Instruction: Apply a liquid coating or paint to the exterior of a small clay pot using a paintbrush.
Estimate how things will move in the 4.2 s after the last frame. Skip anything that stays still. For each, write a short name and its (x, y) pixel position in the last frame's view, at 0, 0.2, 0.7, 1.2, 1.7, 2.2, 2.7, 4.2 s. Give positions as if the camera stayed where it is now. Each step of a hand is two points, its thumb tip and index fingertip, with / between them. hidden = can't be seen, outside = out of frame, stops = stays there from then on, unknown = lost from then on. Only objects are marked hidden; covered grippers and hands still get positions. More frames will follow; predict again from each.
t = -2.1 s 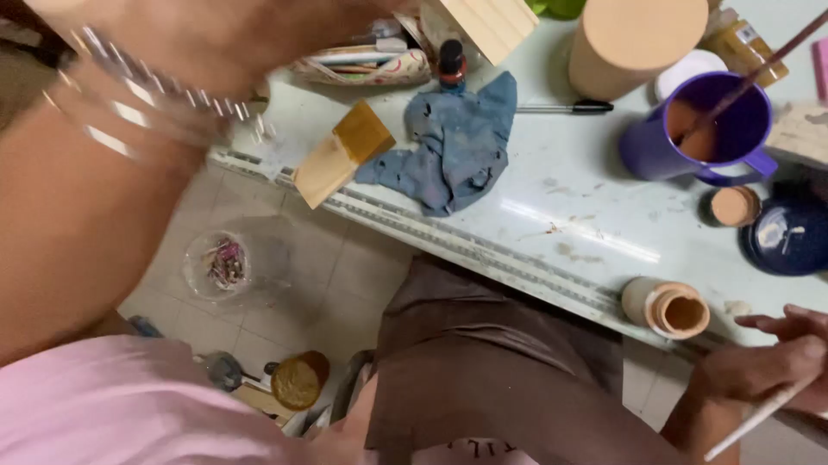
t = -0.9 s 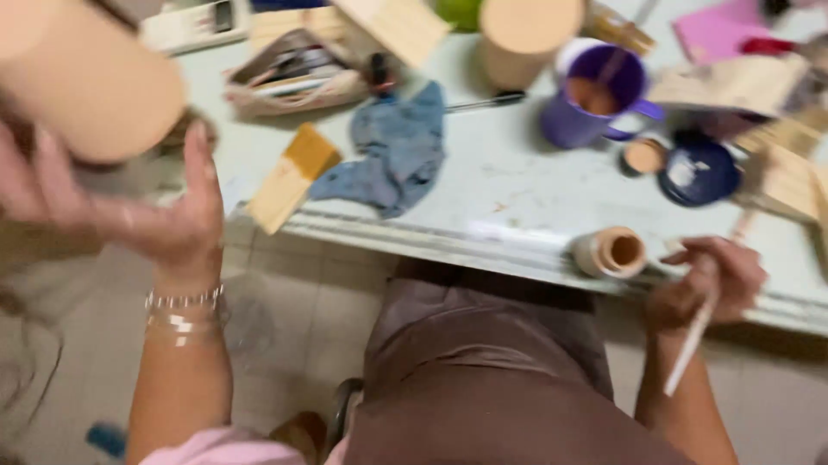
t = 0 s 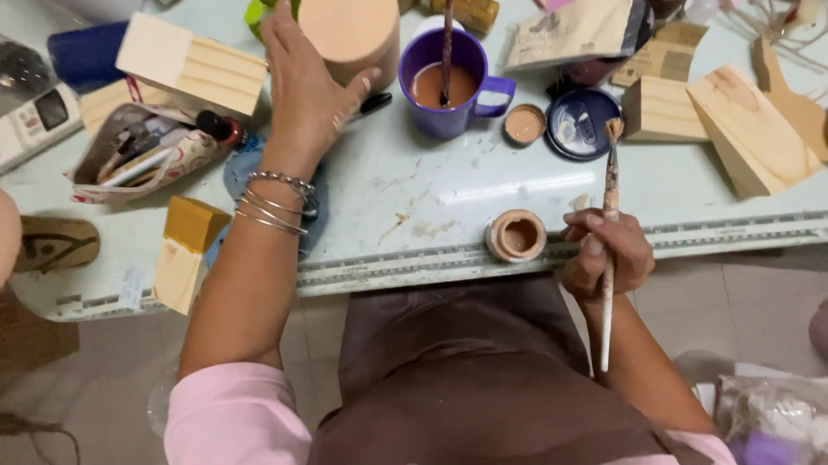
peach clay pot: (349, 39) (347, 49) (312, 127) (405, 261) (407, 289) (441, 364) (447, 374) (440, 361)
long white-handled paintbrush: (609, 243) (615, 243) (702, 344) (653, 328) (606, 266) (594, 442) outside outside
left hand: (375, 72)/(290, 2) (387, 63)/(304, 10) (375, 146)/(249, 78) (441, 310)/(354, 233) (441, 322)/(359, 254) (464, 391)/(403, 329) (470, 399)/(417, 338) (467, 391)/(405, 326)
right hand: (599, 239)/(595, 220) (606, 243)/(608, 224) (673, 320)/(670, 297) (565, 277)/(570, 271) (530, 246)/(542, 247) (560, 420)/(557, 399) outside/(490, 450) outside/(495, 445)

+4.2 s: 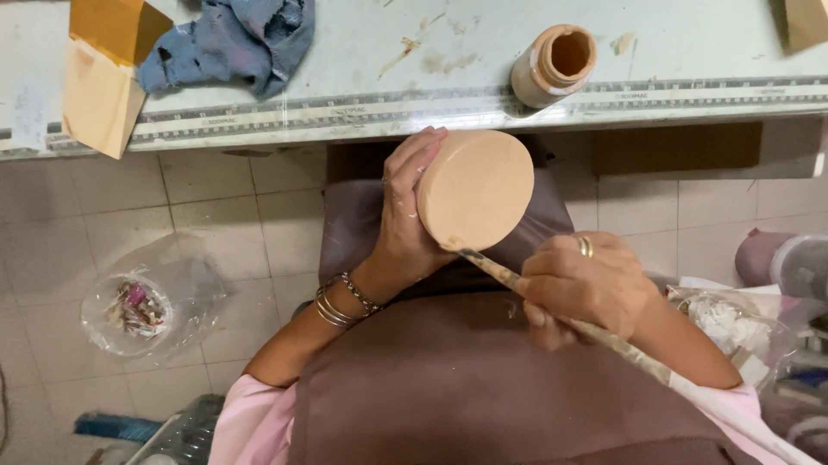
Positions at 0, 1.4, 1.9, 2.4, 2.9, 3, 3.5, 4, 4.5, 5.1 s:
peach clay pot: (476, 190) (460, 184) (461, 187) (460, 184) (468, 191) (471, 192) (466, 193) (457, 179) (457, 176) (443, 164)
long white-handled paintbrush: (627, 350) (678, 222) (697, 251) (622, 333) (643, 347) (664, 277) (701, 200) (651, 313) (657, 304) (661, 299)
left hand: (497, 234)/(433, 147) (481, 240)/(399, 138) (483, 234)/(404, 144) (488, 232)/(407, 142) (489, 239)/(417, 147) (490, 239)/(423, 150) (480, 236)/(413, 151) (482, 224)/(402, 138) (484, 228)/(399, 135) (472, 231)/(383, 124)
right hand: (533, 309)/(528, 290) (629, 205)/(638, 185) (624, 221)/(626, 210) (561, 279)/(559, 271) (548, 281)/(540, 276) (582, 249)/(586, 249) (633, 172)/(644, 180) (593, 240)/(592, 241) (574, 267)/(570, 257) (609, 260)/(595, 258)

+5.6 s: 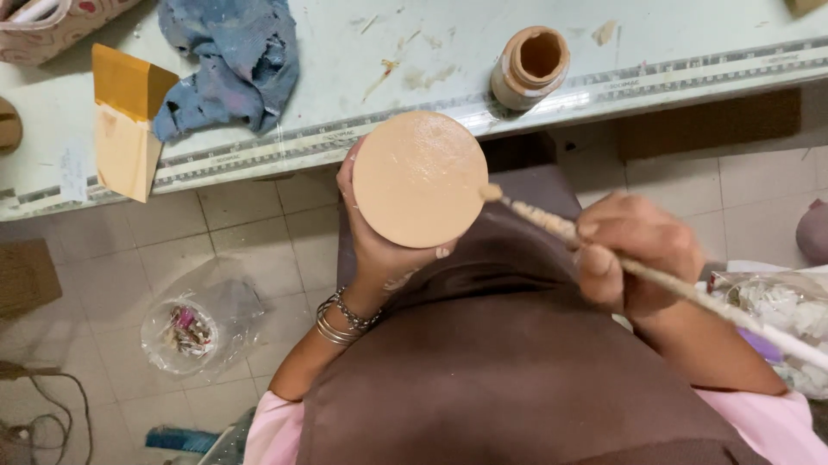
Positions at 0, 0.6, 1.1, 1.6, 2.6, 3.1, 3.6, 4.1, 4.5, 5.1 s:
peach clay pot: (420, 180) (435, 186) (433, 196) (427, 202) (414, 171) (408, 168) (413, 174) (411, 172) (420, 188) (417, 169)
long white-handled paintbrush: (657, 278) (667, 207) (813, 193) (760, 61) (629, 254) (659, 251) (644, 287) (654, 286) (679, 256) (690, 245)
left hand: (457, 243)/(362, 147) (439, 241)/(427, 161) (426, 251)/(421, 160) (385, 233)/(429, 175) (431, 229)/(405, 151) (437, 228)/(392, 154) (444, 235)/(403, 159) (435, 236)/(409, 155) (416, 248)/(414, 165) (405, 235)/(402, 155)
right hand: (593, 255)/(584, 257) (615, 189)/(608, 194) (735, 159)/(744, 141) (616, 48)/(617, 54) (565, 236)/(566, 220) (584, 222)/(583, 211) (563, 259)/(567, 250) (576, 238)/(576, 234) (616, 232)/(617, 230) (638, 217)/(626, 206)

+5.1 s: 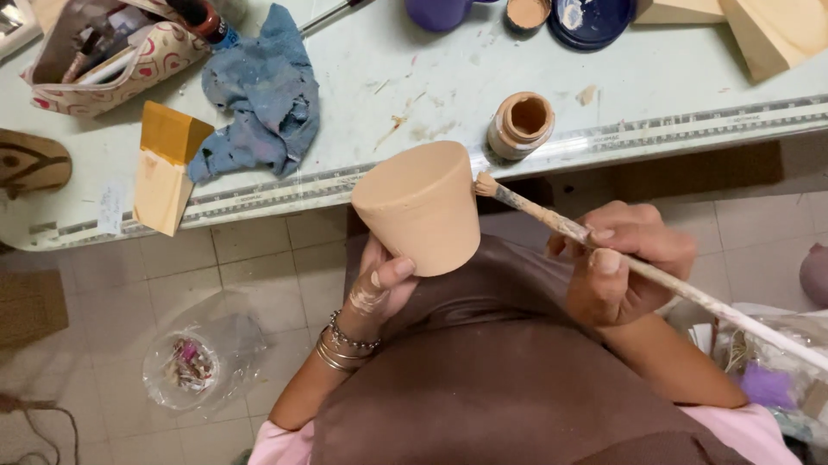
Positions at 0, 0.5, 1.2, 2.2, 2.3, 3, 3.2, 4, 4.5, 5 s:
peach clay pot: (420, 207) (411, 195) (411, 193) (420, 201) (423, 202) (428, 205) (429, 200) stops
long white-handled paintbrush: (653, 274) (630, 281) (596, 302) (630, 304) (619, 321) (658, 211) (660, 237) (583, 333) (612, 318) (633, 307)
left hand: (408, 265)/(407, 194) (429, 261)/(403, 192) (446, 232)/(410, 178) (445, 241)/(422, 188) (445, 242)/(424, 189) (416, 248)/(422, 188) (411, 247)/(415, 182) (440, 237)/(404, 181) (446, 232)/(413, 178) (430, 237)/(410, 181)
right hand: (608, 249)/(599, 240) (562, 259)/(550, 247) (528, 250)/(528, 235) (539, 250)/(540, 239) (524, 267)/(528, 256) (611, 188)/(610, 187) (606, 207)/(610, 202) (525, 260)/(532, 256) (511, 270)/(518, 256) (544, 266)/(541, 258)

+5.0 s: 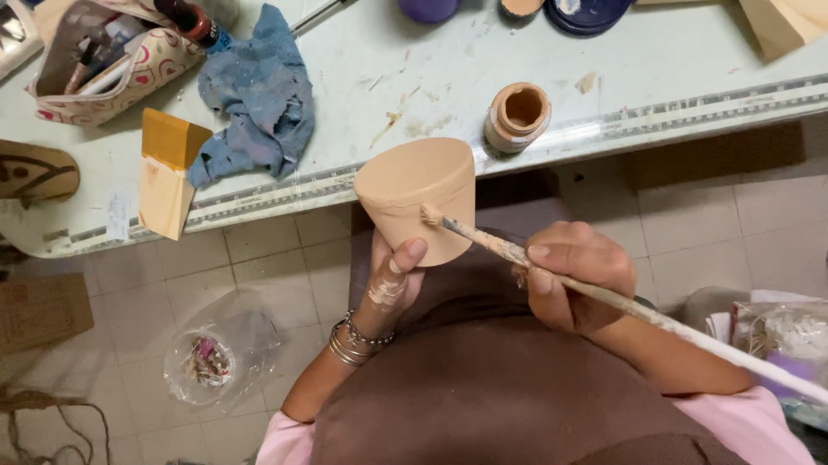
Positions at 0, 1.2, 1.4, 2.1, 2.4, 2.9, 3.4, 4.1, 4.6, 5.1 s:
peach clay pot: (418, 199) (404, 216) (408, 214) (401, 219) (400, 216) (415, 165) (425, 130) (382, 140) (406, 156) (415, 158)
long white-handled paintbrush: (627, 305) (655, 237) (637, 274) (642, 290) (632, 319) (525, 162) (486, 155) (551, 236) (613, 318) (556, 171)
left hand: (424, 236)/(405, 180) (351, 235)/(434, 193) (350, 226)/(443, 201) (340, 221)/(447, 210) (341, 223)/(438, 203) (363, 193)/(429, 163) (385, 232)/(390, 199) (383, 192)/(399, 163) (412, 196)/(420, 160) (415, 198)/(413, 161)
right hand: (535, 265)/(533, 256) (594, 213)/(594, 204) (577, 248)/(560, 230) (581, 257)/(571, 243) (555, 271)/(546, 254) (463, 215)/(489, 204) (453, 188)/(459, 199) (530, 244)/(556, 202) (522, 269)/(522, 255) (542, 168)/(539, 161)

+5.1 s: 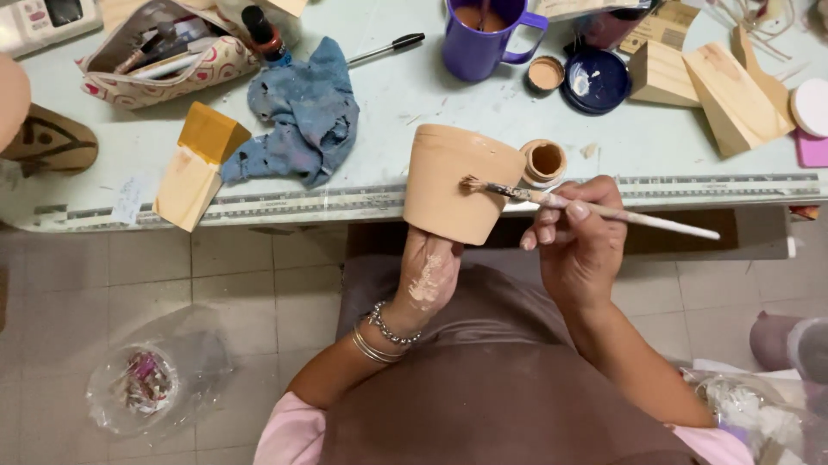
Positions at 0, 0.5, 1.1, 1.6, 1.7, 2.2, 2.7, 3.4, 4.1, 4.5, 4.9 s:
peach clay pot: (459, 183) (454, 185) (453, 187) (448, 179) (451, 180) (446, 188) (442, 190) (444, 188) (446, 187) (452, 188) (431, 169)
long white-handled paintbrush: (589, 208) (581, 195) (568, 195) (650, 194) (682, 213) (681, 304) (681, 292) (671, 290) (643, 329) (639, 334) (691, 185)
right hand: (579, 204)/(573, 199) (581, 185)/(569, 195) (581, 170)/(572, 195) (653, 181)/(622, 171) (651, 209)/(638, 193) (603, 252)/(607, 244) (608, 243)/(605, 240) (606, 243)/(589, 249) (562, 293)/(555, 278) (558, 291)/(561, 276) (617, 167)/(619, 166)

